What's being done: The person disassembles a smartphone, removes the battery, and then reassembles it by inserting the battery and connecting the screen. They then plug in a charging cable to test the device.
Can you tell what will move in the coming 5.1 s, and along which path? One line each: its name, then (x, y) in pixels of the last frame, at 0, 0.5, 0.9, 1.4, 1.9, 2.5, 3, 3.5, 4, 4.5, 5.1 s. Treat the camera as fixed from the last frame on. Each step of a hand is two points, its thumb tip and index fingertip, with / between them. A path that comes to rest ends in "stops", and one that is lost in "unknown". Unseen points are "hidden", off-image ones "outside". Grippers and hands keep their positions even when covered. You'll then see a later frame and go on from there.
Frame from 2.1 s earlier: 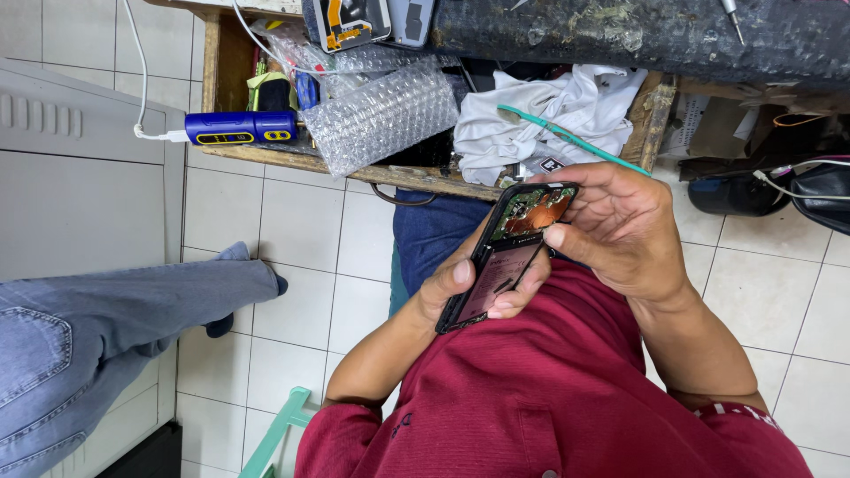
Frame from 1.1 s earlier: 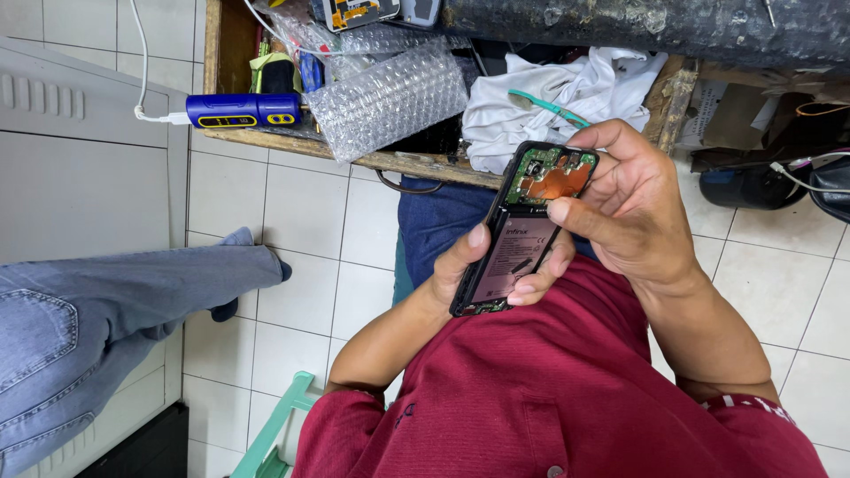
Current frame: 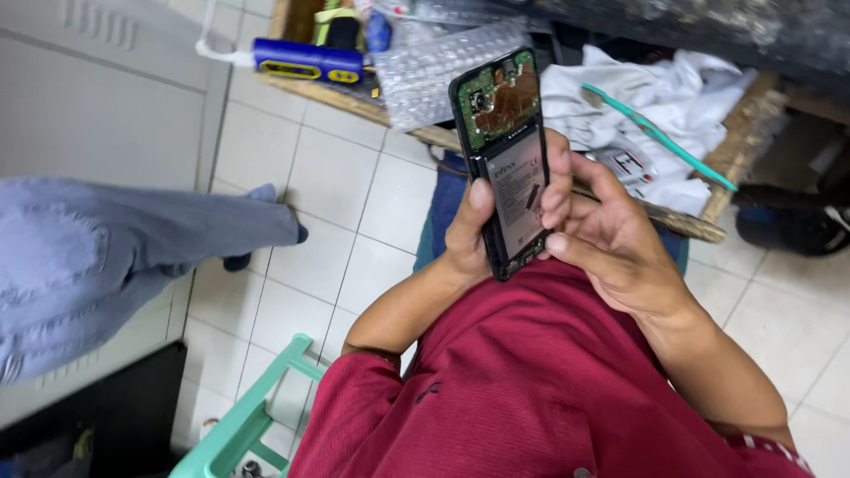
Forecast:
opened black Infinix smartphone: (503, 162) (194, 96) (200, 90) (176, 129) (295, 175) (296, 172) (329, 169) (698, 27) (713, 24) outside outside
Infinix phone battery: (515, 190) (223, 108) (227, 102) (219, 151) (329, 176) (331, 169) (350, 163) hidden hidden hidden hidden
white charging cable: (209, 24) (209, 24) (209, 24) (182, 0) (463, 94) (502, 47) (478, 36) outside outside outside outside
blue and yellow cylindrical tool: (307, 62) (307, 62) (297, 51) (341, 23) stops
left hand: (462, 186)/(547, 160) (180, 92)/(206, 46) (185, 87)/(199, 37) (179, 151)/(216, 66) (276, 149)/(341, 108) (268, 159)/(302, 100) (374, 169)/(306, 98) (564, 123)/(563, 65) (574, 123)/(576, 68) (569, 127)/(563, 60) (552, 136)/(541, 72)
right hand: (553, 244)/(557, 163) (504, 207)/(501, 164) (316, 76)/(297, 22) (311, 94)/(304, 53) (509, 124)/(525, 117) (425, 223)/(428, 215) (458, 214)/(453, 184) (585, 143)/(594, 104) (598, 138)/(608, 93) (736, 29)/(747, 3) outside

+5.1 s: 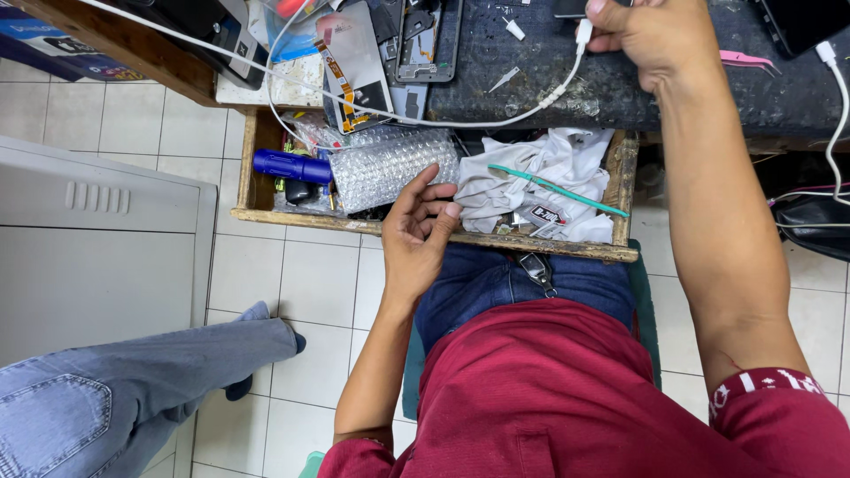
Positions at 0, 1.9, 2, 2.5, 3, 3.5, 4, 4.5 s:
opened black Infinix smartphone: (576, 8) outside stops
white charging cable: (365, 110) (397, 98) stops
smartphone with lit colorful screen: (805, 20) (808, 29) (837, 40) (616, 176) (591, 206) (581, 186) (578, 179) (575, 181)
white charging cable: (838, 133) (828, 152) (848, 161) (830, 280) (767, 277) (755, 273) (780, 258) (762, 262)
left hand: (457, 209)/(435, 166) (491, 210)/(476, 164) (504, 208)/(490, 160) (571, 212)/(540, 137) (539, 227)/(540, 172) (530, 173)/(598, 173) stops
right hand: (593, 4)/(607, 2) (833, 5)/outside outside (624, 209)/(635, 147) (592, 236)/(607, 179) (620, 204)/(637, 175) (634, 212)/(648, 211) (597, 256)/(597, 224)

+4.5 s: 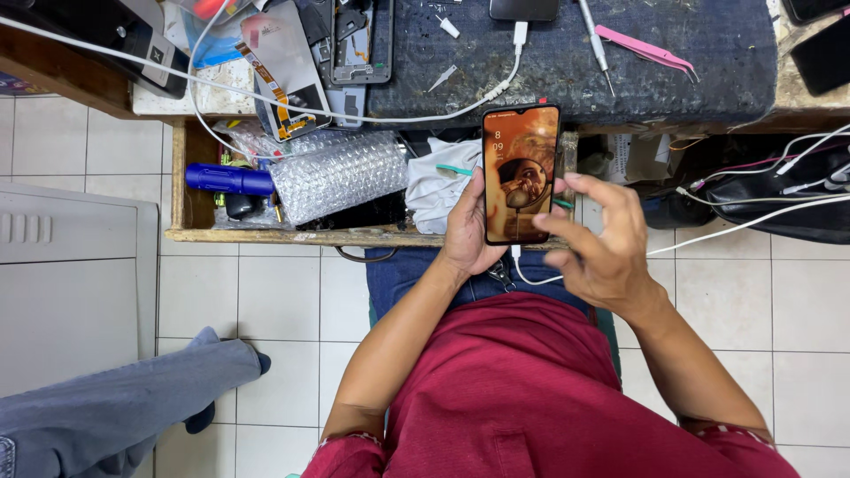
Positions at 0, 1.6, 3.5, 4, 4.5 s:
opened black Infinix smartphone: (523, 9) (523, 9) (523, 9) outside outside
white charging cable: (316, 112) (316, 112) (316, 112) (316, 112) (297, 117)
smartphone with lit colorful screen: (519, 175) (525, 176) (726, 13) stops
white charging cable: (697, 239) (700, 241) outside (744, 144) (744, 144)
left hand: (474, 168)/(537, 162) (480, 168)/(547, 165) (496, 170)/(538, 143) (494, 171)/(535, 143) (521, 199)/(541, 159)
right hand: (543, 249)/(542, 217) (565, 229)/(580, 171) outside outside outside

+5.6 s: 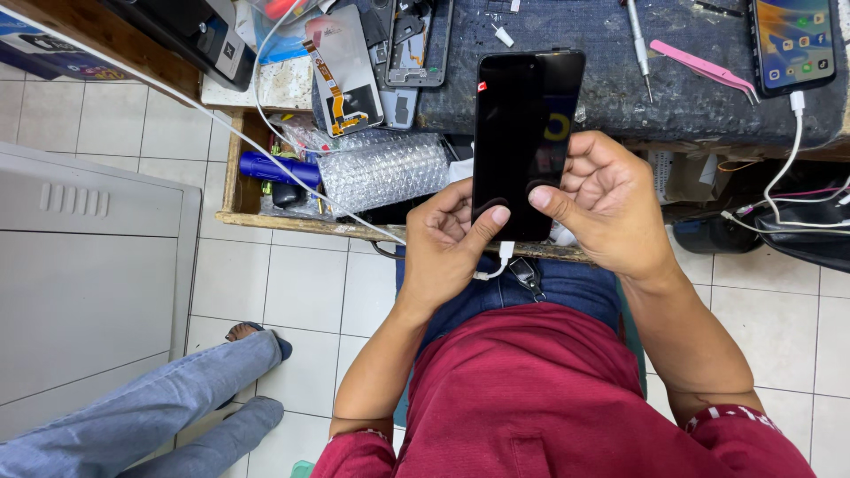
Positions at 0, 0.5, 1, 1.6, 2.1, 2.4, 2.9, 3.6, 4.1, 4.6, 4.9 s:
opened black Infinix smartphone: (526, 146) (529, 153) (476, 171) (389, 184) (386, 165) (451, 185) (422, 197) (379, 202) (367, 210) (396, 198) (394, 192)
Infinix phone battery: hidden hidden hidden (405, 202) (405, 185) (467, 205) (569, 167) (579, 196) (574, 228) (543, 230) (519, 244)
white charging cable: (286, 173) (289, 168) (273, 128) (297, 96) (463, 101) (430, 107) stops
left hand: (503, 213)/(500, 177) (505, 216)/(492, 170) (501, 238)/(465, 143) (345, 225)/(423, 124) (344, 184)/(429, 121) (443, 219)/(477, 172) (375, 210)/(463, 164) (333, 221)/(418, 178) (377, 208)/(342, 176) (402, 200)/(361, 165) (497, 257)/(486, 223)
right hand: (535, 191)/(541, 152) (533, 202)/(543, 159) (495, 255)/(507, 201) (465, 267)/(474, 258) (512, 190)/(520, 175) (461, 232)/(478, 169) (572, 163)/(572, 144) (629, 145)/(506, 177) (568, 215)/(557, 199) (542, 233)/(541, 208) (517, 251)/(515, 233)

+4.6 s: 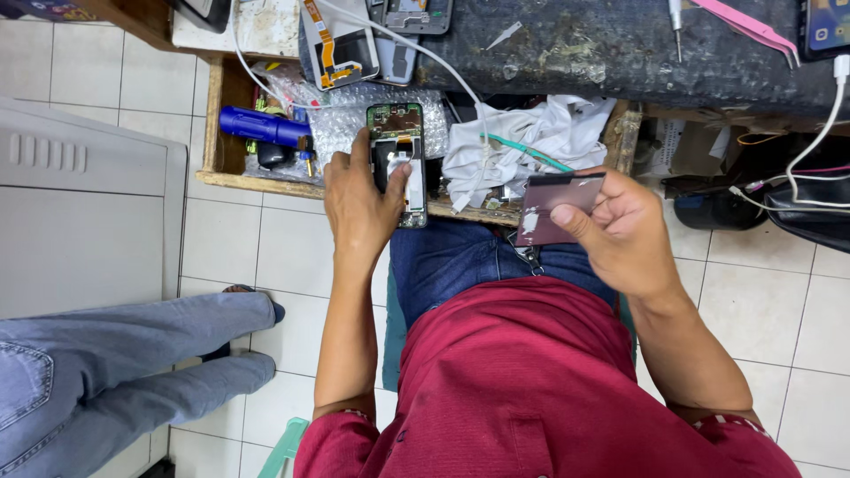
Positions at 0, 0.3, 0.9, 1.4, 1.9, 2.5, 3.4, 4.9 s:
Infinix phone battery: (559, 208) (535, 227) (529, 252) (548, 241) (527, 206) (533, 211) (519, 227) (501, 202)
left hand: (403, 167)/(358, 125) (510, 241)/(500, 202) (506, 251)/(505, 239) (501, 231)/(506, 215) (496, 222)/(505, 215) (495, 231)/(502, 222) (501, 239)/(491, 231) (499, 216)/(506, 194)
right hand: (558, 212)/(559, 184) (531, 233)/(531, 213) (534, 247)/(532, 218) (545, 227)/(544, 210) (539, 227)/(532, 213) (550, 233)/(544, 227) (536, 252)/(544, 230) (508, 247)/(523, 212)

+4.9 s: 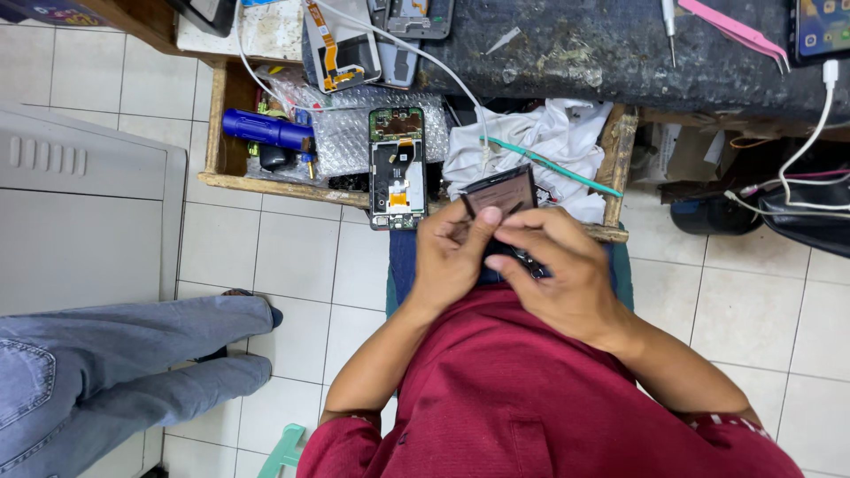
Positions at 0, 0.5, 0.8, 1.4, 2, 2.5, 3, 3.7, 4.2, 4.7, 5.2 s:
opened black Infinix smartphone: (397, 167) (397, 167) (397, 167) (397, 167) (404, 173) (418, 200) (452, 223) (451, 224) (440, 225) (463, 235) (501, 231)
Infinix phone battery: (502, 203) (509, 225) (516, 223) (561, 272) (551, 233) (529, 231) (540, 232) (532, 241) (529, 249) (538, 189) (538, 189)
left hand: (500, 217)/(507, 196) (502, 230)/(498, 231) (501, 236)/(498, 230) (557, 266)/(551, 259) (408, 180)/(357, 129) (424, 214)/(417, 179) (462, 219)/(454, 198) (466, 224)/(460, 204) (452, 214)/(453, 202) (480, 230)/(477, 215) (505, 268)/(498, 224)
right hand: (509, 247)/(524, 213) (509, 242)/(507, 224) (527, 233)/(533, 209) (570, 285)/(579, 262) (567, 213)/(555, 210) (547, 240)/(536, 206) (556, 239)/(552, 211) (551, 250)/(548, 222) (549, 257)/(545, 227) (558, 190)/(565, 153) (511, 221)/(504, 181)

